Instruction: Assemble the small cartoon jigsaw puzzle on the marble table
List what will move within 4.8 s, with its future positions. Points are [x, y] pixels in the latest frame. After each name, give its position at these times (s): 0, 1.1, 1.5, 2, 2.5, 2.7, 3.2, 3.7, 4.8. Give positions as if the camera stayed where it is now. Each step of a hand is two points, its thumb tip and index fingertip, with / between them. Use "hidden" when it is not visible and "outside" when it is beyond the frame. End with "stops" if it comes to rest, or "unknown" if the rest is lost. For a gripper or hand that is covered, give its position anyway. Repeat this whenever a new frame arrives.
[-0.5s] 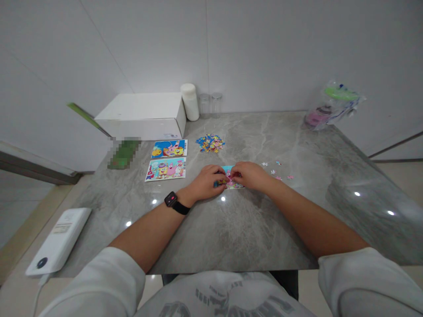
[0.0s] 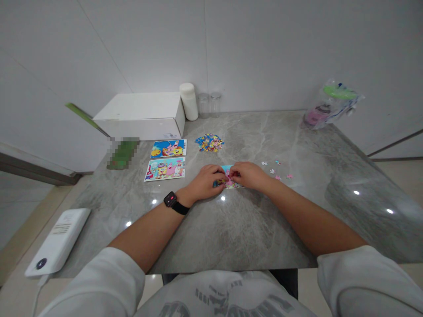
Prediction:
pink jigsaw piece: [229, 175] [229, 175] [231, 173] [231, 173] [234, 166] stops
right hand: [233, 178]/[231, 178] [234, 174]/[230, 173] [234, 174]/[230, 173] [234, 174]/[230, 174] [234, 165]/[228, 164] stops

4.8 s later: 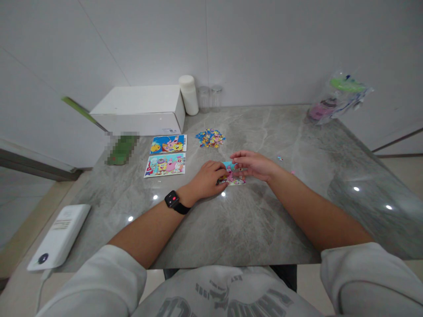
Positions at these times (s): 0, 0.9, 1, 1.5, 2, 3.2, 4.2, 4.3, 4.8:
pink jigsaw piece: [234, 163] [229, 175] [229, 175] [230, 175] [231, 174] [247, 155] stops
left hand: [229, 183]/[230, 178] [228, 183]/[230, 178] [229, 183]/[229, 178] [228, 183]/[229, 178] [228, 183]/[230, 178] [229, 184]/[233, 169] [229, 183]/[233, 172] [229, 181]/[232, 171] [220, 165]/[224, 165]
right hand: [232, 162]/[232, 159] [231, 179]/[233, 179] [231, 179]/[233, 179] [231, 178]/[234, 178] [234, 177]/[236, 179] [244, 179]/[239, 169] [244, 175]/[236, 167] [247, 165]/[239, 157] [306, 123]/[301, 117]

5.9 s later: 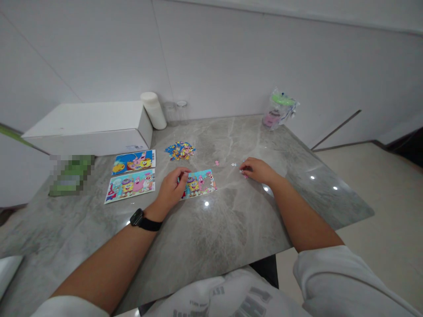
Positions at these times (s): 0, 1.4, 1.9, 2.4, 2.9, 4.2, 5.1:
white patterned jigsaw piece: [241, 172] [233, 166] [223, 170] [209, 169] [205, 174] [207, 174] [209, 173]
left hand: [187, 174]/[190, 173] [189, 176]/[191, 175] [191, 179]/[194, 177] [193, 180]/[195, 179] [200, 185]/[199, 178] [203, 180]/[204, 174] [205, 181]/[204, 178]
right hand: [243, 172]/[240, 171] [234, 167]/[233, 165] [225, 170]/[224, 170] [211, 169]/[207, 170] [204, 179]/[204, 174] [206, 178]/[208, 176] [210, 172]/[211, 175]

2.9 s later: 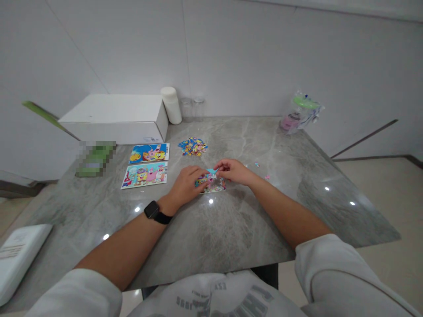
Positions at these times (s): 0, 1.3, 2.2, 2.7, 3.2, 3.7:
left hand: [210, 182]/[210, 175] [213, 178]/[215, 172] [215, 179]/[215, 175] [218, 182]/[218, 176] [217, 182]/[217, 177] [217, 183]/[219, 180]
right hand: [214, 176]/[214, 172] [216, 176]/[218, 174] [221, 170]/[222, 173] stops

